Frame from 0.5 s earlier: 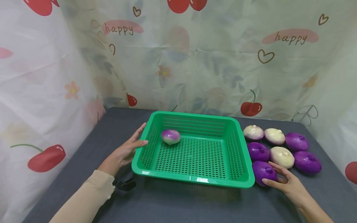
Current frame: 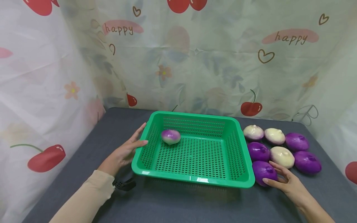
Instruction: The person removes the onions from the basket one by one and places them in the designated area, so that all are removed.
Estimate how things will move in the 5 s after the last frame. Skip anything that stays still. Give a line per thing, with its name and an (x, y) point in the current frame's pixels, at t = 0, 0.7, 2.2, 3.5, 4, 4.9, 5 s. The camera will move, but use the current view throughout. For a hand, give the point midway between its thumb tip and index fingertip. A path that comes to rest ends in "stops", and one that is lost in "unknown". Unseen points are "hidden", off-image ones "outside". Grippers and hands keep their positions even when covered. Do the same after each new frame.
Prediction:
purple and white onion: (171, 137) (171, 137) (171, 137) (169, 137) (174, 125) (224, 116) (229, 117)
right hand: (264, 167) (264, 167) (211, 102) (170, 134) (176, 123) (222, 116) (227, 118)

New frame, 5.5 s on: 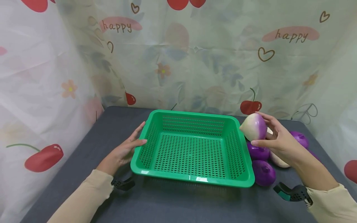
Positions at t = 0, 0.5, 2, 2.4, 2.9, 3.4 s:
purple and white onion: (254, 128) (278, 149) (292, 180) (291, 180) (290, 180) hidden
right hand: (252, 128) (275, 147) (292, 174) (290, 177) (290, 177) unknown

